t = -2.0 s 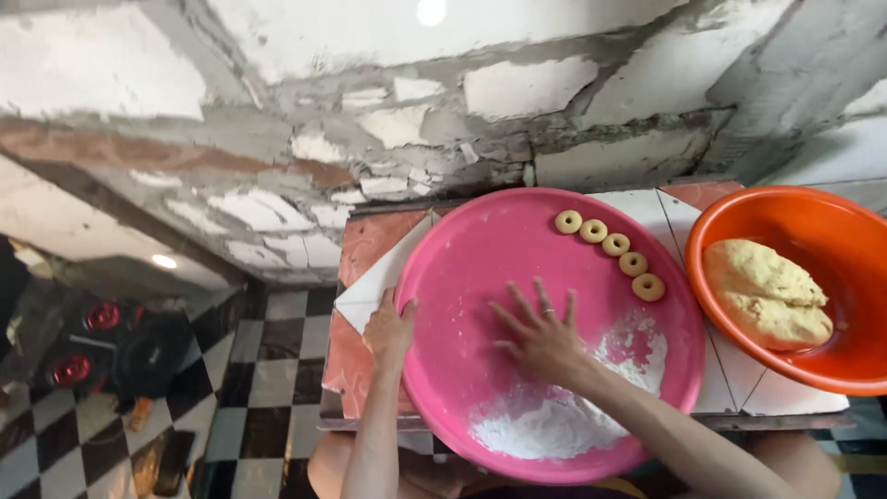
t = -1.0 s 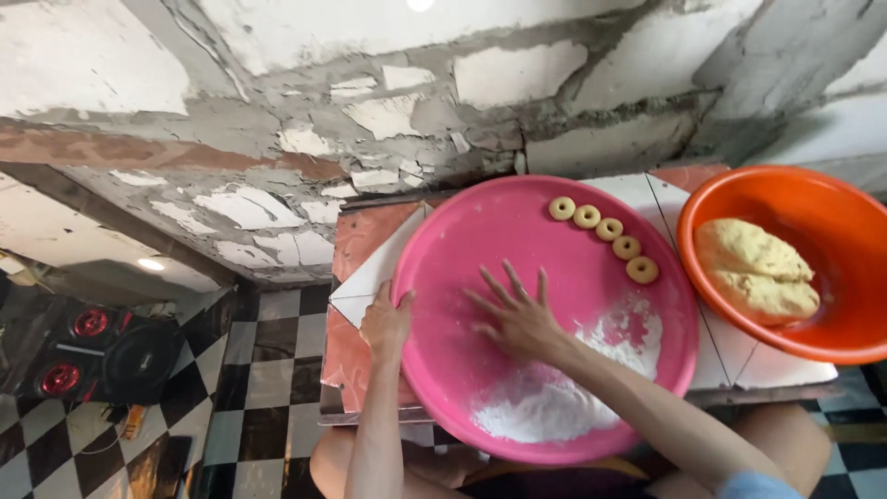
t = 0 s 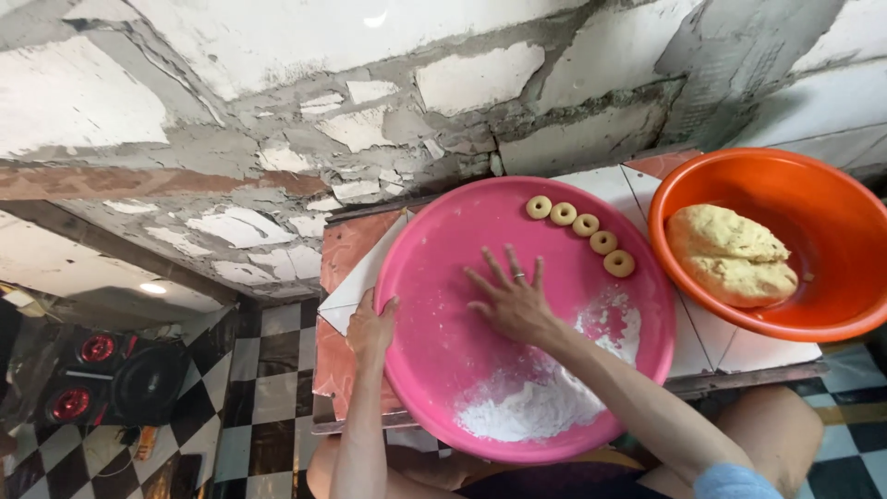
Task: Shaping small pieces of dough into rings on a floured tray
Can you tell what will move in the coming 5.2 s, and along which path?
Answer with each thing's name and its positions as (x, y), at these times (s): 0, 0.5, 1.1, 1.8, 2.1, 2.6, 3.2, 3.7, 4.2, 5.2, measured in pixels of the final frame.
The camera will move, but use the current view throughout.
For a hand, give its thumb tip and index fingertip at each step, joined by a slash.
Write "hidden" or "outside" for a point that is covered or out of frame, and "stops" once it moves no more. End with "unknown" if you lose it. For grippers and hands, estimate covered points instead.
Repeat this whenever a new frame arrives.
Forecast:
right hand: (468, 303)/(465, 268) (485, 285)/(486, 251) (481, 323)/(477, 282) (475, 290)/(474, 253) (455, 317)/(450, 282) (470, 301)/(460, 261) (485, 312)/(484, 268) (470, 332)/(460, 288) (456, 328)/(446, 287) (487, 284)/(486, 244)

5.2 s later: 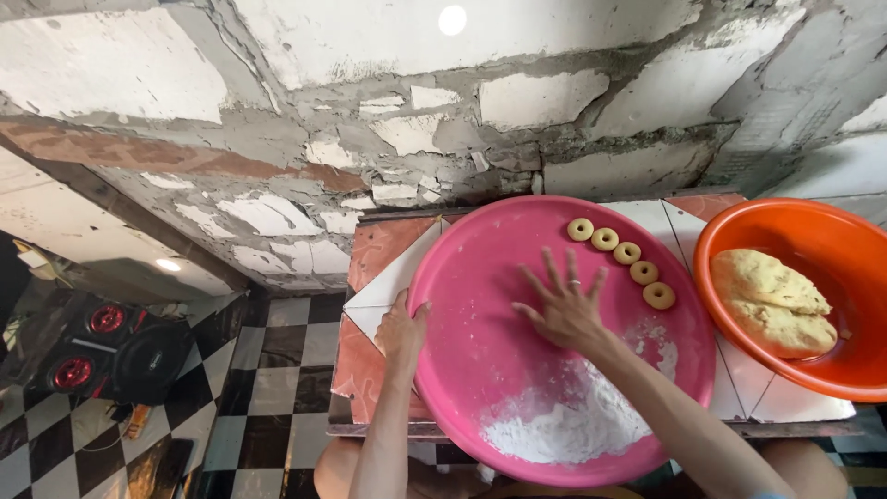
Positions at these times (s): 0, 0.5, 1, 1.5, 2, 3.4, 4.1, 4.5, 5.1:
right hand: (517, 306)/(520, 266) (523, 319)/(528, 277) (503, 348)/(501, 307) (483, 354)/(476, 312) (482, 348)/(478, 303) (493, 320)/(489, 286) (521, 333)/(522, 289) (532, 324)/(535, 281) (479, 346)/(475, 305)

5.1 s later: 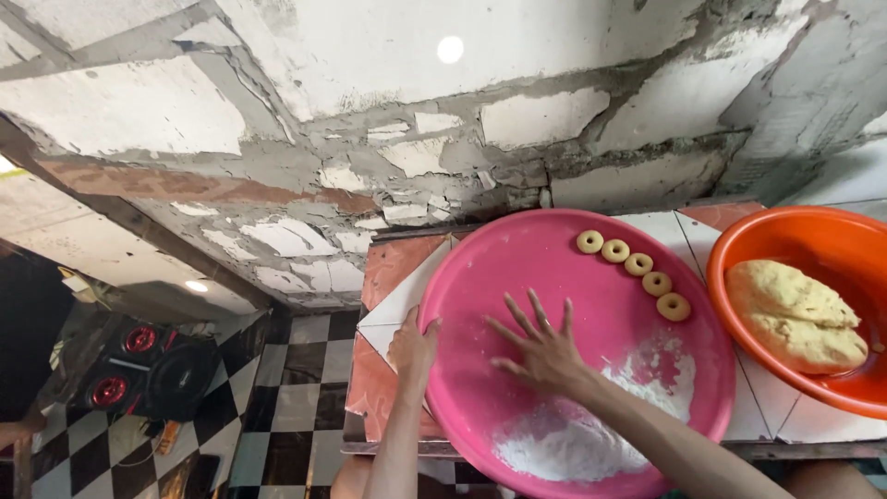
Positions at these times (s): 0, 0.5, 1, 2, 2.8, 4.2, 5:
left hand: (438, 320)/(422, 310) (437, 320)/(422, 310) (436, 319)/(421, 310) (522, 344)/(508, 318) (592, 322)/(554, 281) (598, 333)/(556, 289) (644, 347)/(596, 304)
right hand: (490, 361)/(486, 319) (495, 346)/(490, 306) (516, 319)/(517, 285) (711, 387)/(719, 355) (704, 388)/(703, 359) (701, 397)/(693, 362) (703, 405)/(695, 370)

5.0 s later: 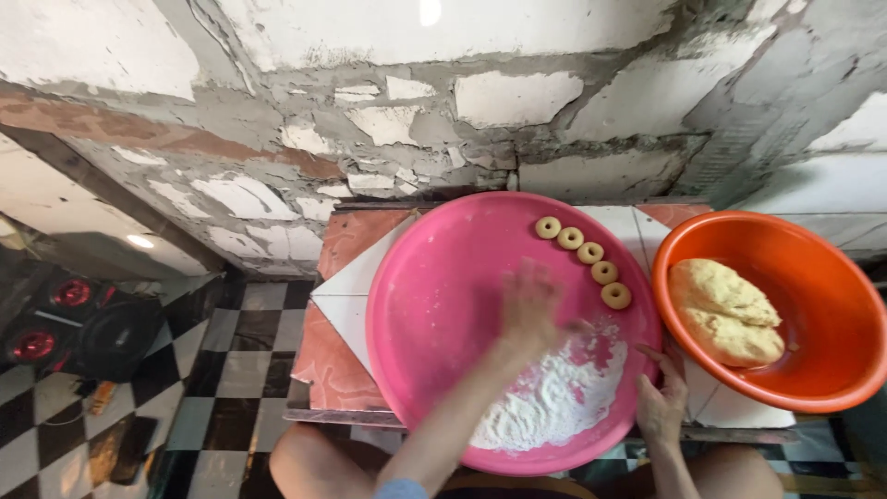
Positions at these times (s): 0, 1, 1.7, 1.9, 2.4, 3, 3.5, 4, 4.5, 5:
left hand: (591, 326)/(552, 283) (595, 342)/(563, 289) (575, 327)/(544, 282) (590, 340)/(568, 293) (592, 323)/(554, 284) (604, 346)/(579, 298) (600, 352)/(573, 312) (570, 329)/(544, 283) (584, 331)/(556, 294) (586, 329)/(541, 303)
right hand: (640, 383)/(637, 350) (640, 379)/(637, 347) (639, 377)/(638, 346) (639, 378)/(638, 347) (639, 377)/(638, 347) (636, 374)/(637, 346) (640, 374)/(639, 346) (649, 380)/(644, 348) (643, 368)/(639, 338) (642, 376)/(652, 336)

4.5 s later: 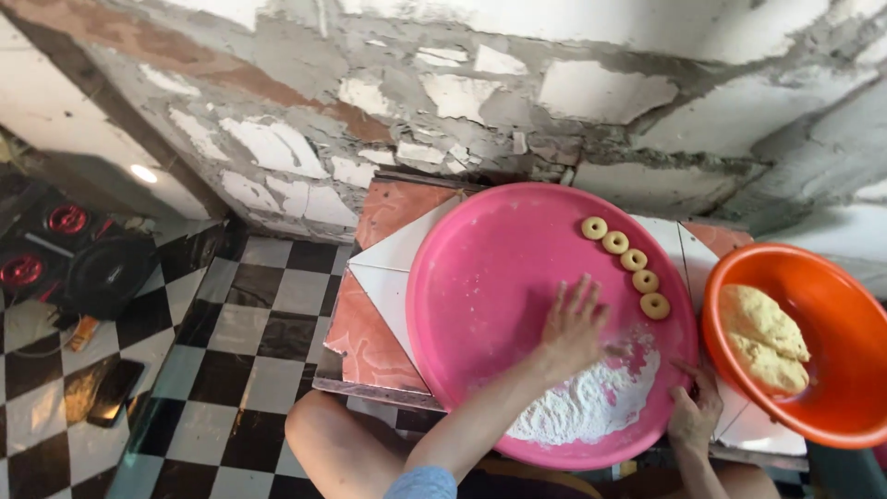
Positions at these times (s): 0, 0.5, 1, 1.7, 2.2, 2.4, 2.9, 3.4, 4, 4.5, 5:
left hand: (631, 349)/(601, 307) (635, 348)/(587, 314) (599, 332)/(572, 285) (633, 346)/(618, 290) (428, 277)/(408, 248) (429, 283)/(418, 254) stops
right hand: (674, 394)/(673, 364) (674, 402)/(690, 364) (670, 404)/(706, 360) (673, 398)/(700, 361) (603, 372)/(602, 345) (516, 320)/(520, 292) (503, 308)/(507, 272) (527, 292)/(538, 257) (545, 318)/(563, 281) (511, 340)/(515, 302) (488, 336)/(490, 297)

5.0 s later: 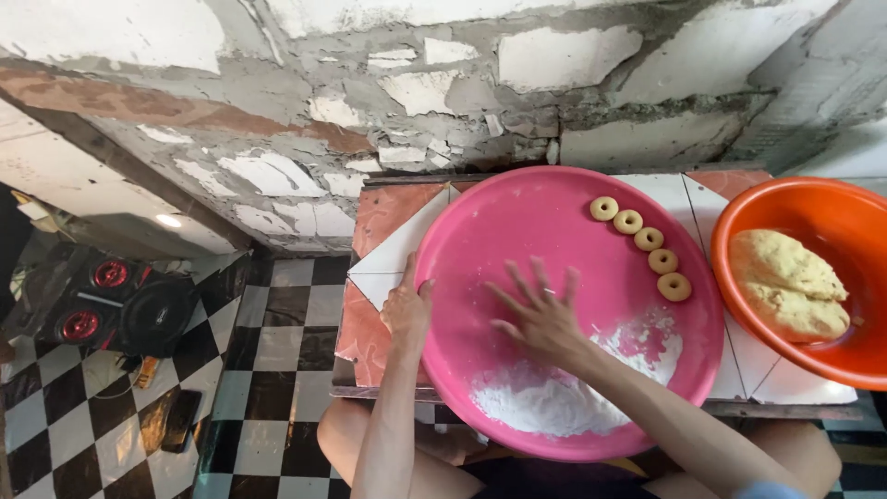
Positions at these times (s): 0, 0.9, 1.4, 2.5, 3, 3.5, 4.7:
left hand: (432, 282)/(414, 257) (430, 278)/(413, 253) (431, 280)/(415, 254) (427, 276)/(413, 252) (431, 276)/(410, 257) (529, 255)/(563, 248) (497, 303)/(547, 262)
right hand: (493, 323)/(488, 284) (485, 316)/(483, 274) (487, 293)/(486, 255) (555, 271)/(560, 241) (555, 298)/(547, 286) (569, 311)/(570, 281) (522, 397)/(508, 309)

